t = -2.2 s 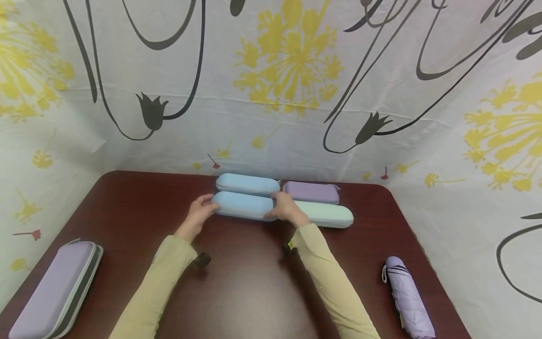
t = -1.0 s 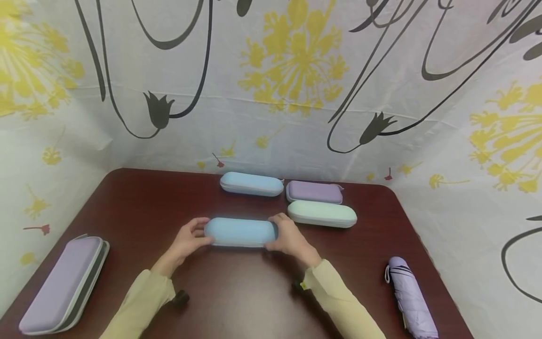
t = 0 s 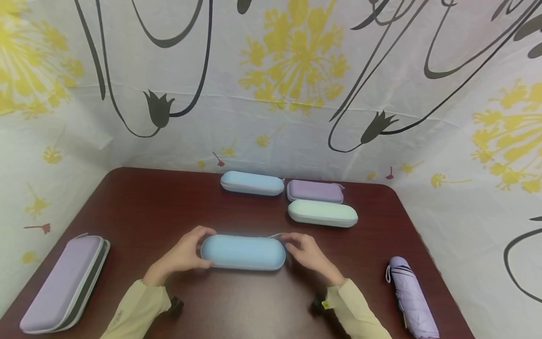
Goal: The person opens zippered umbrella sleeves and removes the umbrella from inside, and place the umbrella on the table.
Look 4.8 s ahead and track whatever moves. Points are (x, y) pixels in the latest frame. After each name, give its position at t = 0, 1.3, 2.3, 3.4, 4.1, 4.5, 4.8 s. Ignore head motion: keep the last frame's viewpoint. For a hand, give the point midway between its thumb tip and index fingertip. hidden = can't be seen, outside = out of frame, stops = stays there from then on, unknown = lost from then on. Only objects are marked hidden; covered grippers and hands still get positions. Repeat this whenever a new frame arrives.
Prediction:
left hand: (219, 249) (219, 250) (219, 250) (220, 252) (218, 258) (218, 263) (218, 268)
right hand: (286, 241) (280, 243) (278, 239) (289, 243) (288, 257) (282, 256) (281, 252)

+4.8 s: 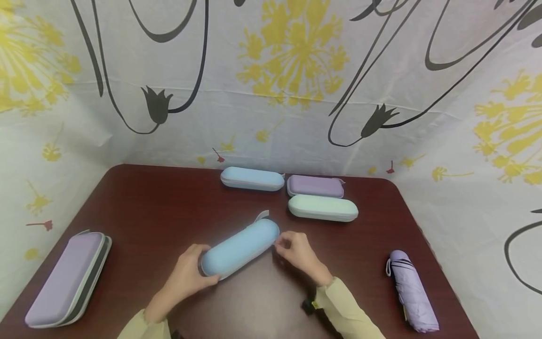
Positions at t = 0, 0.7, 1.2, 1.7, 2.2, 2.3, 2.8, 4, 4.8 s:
light blue zippered umbrella case: (240, 249) (242, 252) (246, 253) (247, 254) (250, 256) (252, 257) (256, 259) (259, 252) (260, 251)
left hand: (219, 263) (229, 268) (243, 277) (245, 223) (253, 226) (252, 228) (248, 231) (239, 243) (237, 254)
right hand: (281, 247) (265, 261) (266, 265) (268, 260) (273, 261) (275, 261) (285, 267) (306, 274) (302, 269)

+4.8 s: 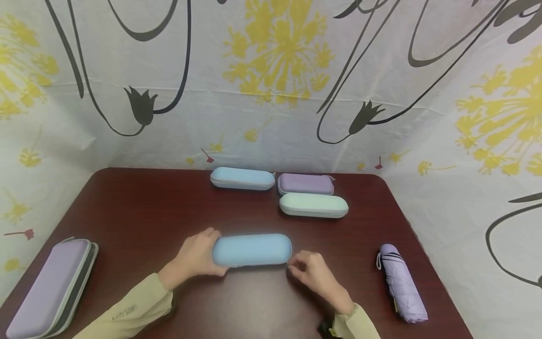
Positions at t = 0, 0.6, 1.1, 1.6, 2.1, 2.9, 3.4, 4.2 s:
light blue zippered umbrella case: (252, 250) (250, 249) (251, 249) (251, 250) (250, 257) (248, 266) (244, 266) (240, 265)
left hand: (229, 255) (228, 257) (228, 257) (228, 257) (230, 251) (247, 232) (246, 230) (240, 251)
right hand: (294, 267) (276, 268) (259, 272) (254, 270) (287, 246) (264, 280) (263, 271) (257, 262)

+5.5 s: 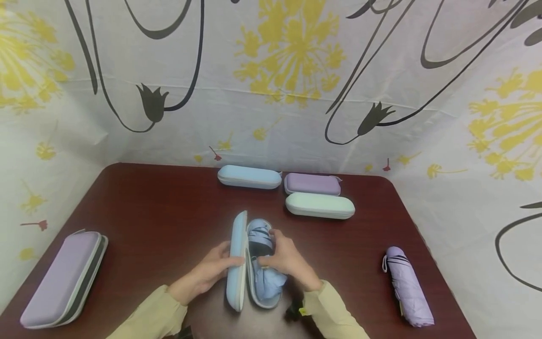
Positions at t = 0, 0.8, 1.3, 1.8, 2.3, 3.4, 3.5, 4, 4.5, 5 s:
light blue zippered umbrella case: (248, 263) (248, 262) (234, 261) (194, 259) (154, 258) (118, 263) stops
folded blue umbrella: (265, 261) (267, 258) (291, 254) (327, 260) (366, 272) (389, 282) stops
left hand: (245, 250) (247, 250) (227, 250) (189, 246) (146, 241) (125, 245) (124, 245) (120, 250) (118, 248) (114, 247)
right hand: (269, 245) (269, 242) (293, 239) (331, 246) (368, 256) (392, 266) (392, 266) (391, 267) (391, 265) (370, 244)

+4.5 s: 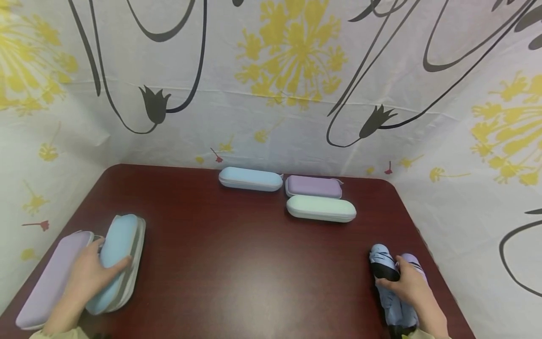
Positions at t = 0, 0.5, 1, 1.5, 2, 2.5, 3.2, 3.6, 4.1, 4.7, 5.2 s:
light blue zippered umbrella case: (251, 179) (251, 179) (251, 179) (251, 179) (251, 179) (251, 179) (250, 179) (249, 182) (244, 187) (237, 203) (240, 220)
left hand: (118, 249) (114, 248) (148, 226) (195, 199) (211, 183) (217, 175) (225, 174) (224, 178) (218, 184) (209, 200) (210, 217)
right hand: (393, 270) (371, 248) (328, 231) (304, 215) (290, 194) (282, 179) (278, 179) (278, 189) (274, 190) (270, 207) (275, 224)

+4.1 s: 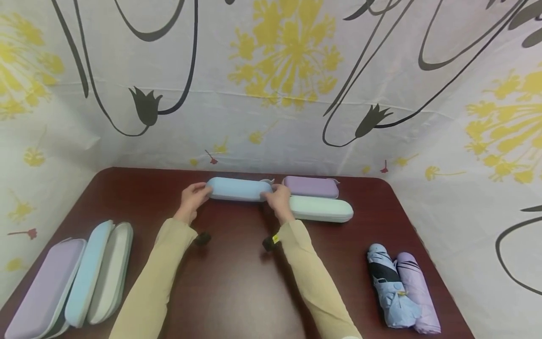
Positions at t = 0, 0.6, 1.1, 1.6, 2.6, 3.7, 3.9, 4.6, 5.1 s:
light blue zippered umbrella case: (240, 189) (233, 205) (237, 223) (242, 241) (243, 254) (243, 259) stops
left hand: (213, 187) (204, 203) (206, 221) (211, 239) (218, 255) (223, 257) stops
right hand: (270, 192) (266, 208) (273, 226) (281, 242) (288, 243) (278, 239) (280, 240) (295, 251) (297, 260)

